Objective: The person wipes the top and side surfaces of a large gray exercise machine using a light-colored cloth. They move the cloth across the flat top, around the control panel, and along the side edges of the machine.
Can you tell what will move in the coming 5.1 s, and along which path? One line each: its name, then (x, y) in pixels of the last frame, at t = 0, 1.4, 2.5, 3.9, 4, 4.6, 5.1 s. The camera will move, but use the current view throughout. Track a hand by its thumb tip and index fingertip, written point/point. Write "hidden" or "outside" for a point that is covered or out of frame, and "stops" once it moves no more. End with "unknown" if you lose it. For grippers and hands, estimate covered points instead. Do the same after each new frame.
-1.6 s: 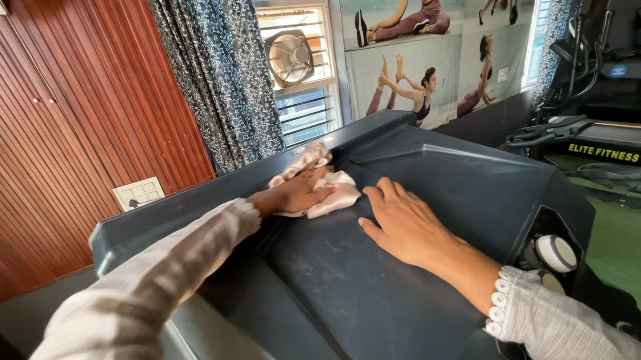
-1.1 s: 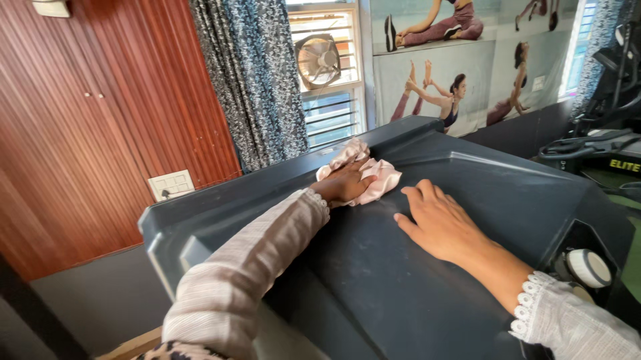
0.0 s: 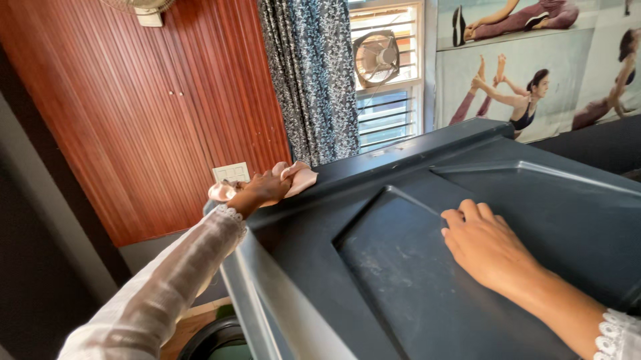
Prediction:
light pink cloth: (268, 181) (223, 157) (404, 243) (396, 164) (366, 173) (219, 233) (288, 208)
left hand: (292, 182)/(291, 180) (232, 150)/(251, 152) (376, 270)/(400, 230) (394, 180)/(411, 154) (367, 188)/(384, 160) (221, 248)/(209, 225) (293, 226)/(308, 201)
right hand: (446, 234)/(449, 221) (439, 234)/(442, 216) (442, 227)/(439, 221) (432, 239)/(434, 225) (432, 239)/(435, 226) (436, 235)/(437, 225) (441, 236)/(440, 230)

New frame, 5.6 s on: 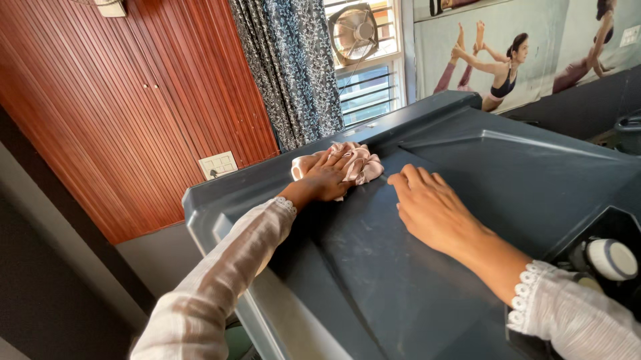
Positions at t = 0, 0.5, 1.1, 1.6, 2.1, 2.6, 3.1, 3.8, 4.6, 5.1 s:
light pink cloth: (343, 166) (351, 199) (362, 185) (374, 301) (316, 188) (285, 204) (293, 202) (397, 155) (226, 243) (230, 224)
left hand: (351, 182)/(355, 157) (372, 223)/(384, 200) (379, 198)/(380, 170) (371, 325)/(401, 282) (326, 204)/(334, 190) (270, 222)/(284, 201) (294, 217)/(304, 192) (402, 163)/(404, 144) (233, 250)/(215, 226) (223, 220)/(220, 205)
right hand: (400, 204)/(393, 183) (395, 184)/(404, 162) (420, 164)/(429, 162) (455, 151)/(447, 172) (442, 164)/(444, 180) (413, 197)/(426, 190) (391, 215)/(403, 192) (401, 208)/(411, 187) (414, 206)/(417, 184) (410, 205)/(413, 184)

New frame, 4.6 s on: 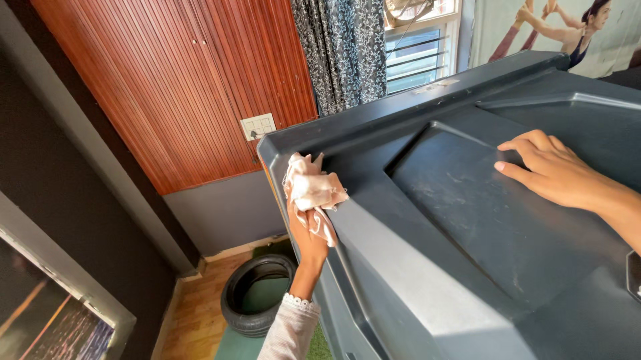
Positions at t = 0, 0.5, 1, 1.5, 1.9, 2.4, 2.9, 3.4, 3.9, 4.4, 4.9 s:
light pink cloth: (312, 192) (319, 173) (496, 346) (341, 163) (427, 241) (403, 156) (513, 209) (414, 169) (502, 212) (347, 180) (372, 159)
left hand: (320, 199)/(301, 175) (314, 169)/(311, 154) outside/(524, 359) (350, 165)/(354, 145) (452, 265)/(477, 229) (419, 163)/(427, 139) (520, 222)/(559, 199) (400, 189)/(439, 168) (498, 231)/(548, 201) (340, 194)/(351, 168) (378, 164)/(378, 136)
right hand: (503, 171)/(504, 150) (501, 169)/(501, 150) (504, 168)/(499, 151) (500, 167)/(497, 150) (502, 170)/(496, 152) (502, 160)/(498, 150) (583, 103)/(563, 114) (558, 113)/(544, 133) (562, 114)/(553, 135) (520, 140)/(525, 146) (503, 165)/(504, 147)

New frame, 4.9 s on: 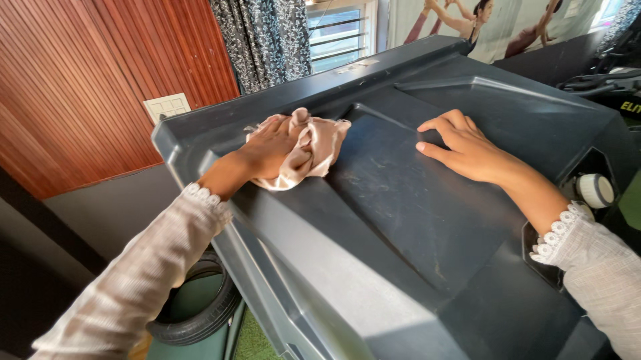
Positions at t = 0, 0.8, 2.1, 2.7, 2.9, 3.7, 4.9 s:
light pink cloth: (298, 148) (301, 174) (232, 184) outside outside (257, 278) (241, 215)
left hand: (305, 153)/(304, 124) (293, 194)/(307, 158) (232, 175)/(218, 153) outside outside (265, 272)/(245, 255) (246, 211)/(233, 199)
right hand: (422, 150)/(422, 133) (429, 147)/(425, 135) (311, 184)/(322, 154) outside outside outside outside

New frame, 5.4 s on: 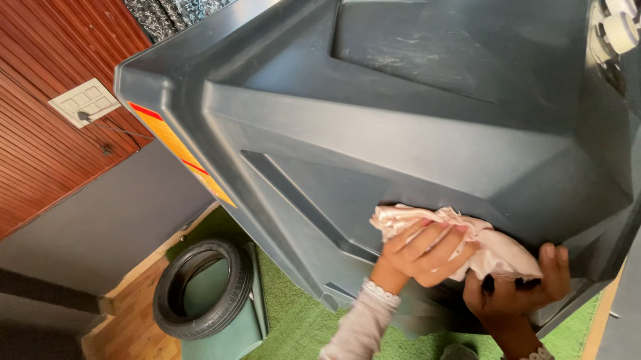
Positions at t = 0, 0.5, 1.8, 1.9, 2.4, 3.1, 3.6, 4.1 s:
light pink cloth: (456, 241) (277, 170) (297, 165) (365, 199) (336, 210) (387, 255) (400, 237) (478, 257)
left hand: (468, 241)/(470, 234) (274, 170)/(272, 151) (293, 166)/(280, 161) (371, 183)/(350, 180) (335, 211)/(323, 205) (388, 258)/(376, 246) (400, 233)/(384, 222) (467, 231)/(424, 224)
right hand: (481, 268)/(503, 269) (477, 261)/(483, 256) (476, 260)/(477, 255) (476, 261)/(480, 255) (469, 263)/(471, 254) (495, 269)/(485, 262) (545, 275)/(546, 268) (562, 253)/(565, 246)

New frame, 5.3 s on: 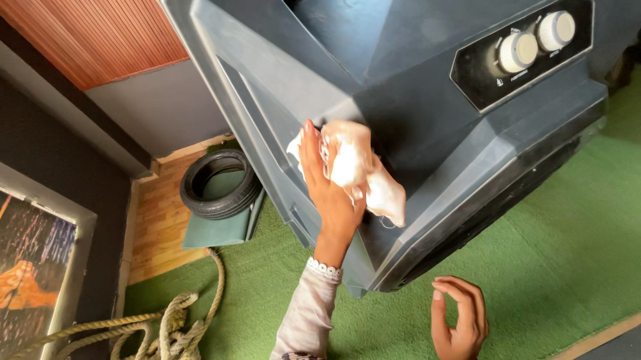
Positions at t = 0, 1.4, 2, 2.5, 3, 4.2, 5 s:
light pink cloth: (348, 165) (202, 36) (312, 145) (360, 122) (389, 126) (448, 201) (557, 66)
left hand: (368, 181)/(341, 152) (208, 162)/(225, 158) (203, 97)/(217, 93) (331, 47)/(334, 44) (334, 43)/(337, 44) (326, 56)/(338, 52) (306, 80)/(322, 66)
right hand: (439, 292)/(440, 284) (192, 66)/(187, 25) (321, 172)/(304, 147) (349, 137)/(354, 84) (372, 134)/(391, 92) (408, 200)/(424, 175) (441, 139)/(460, 110)

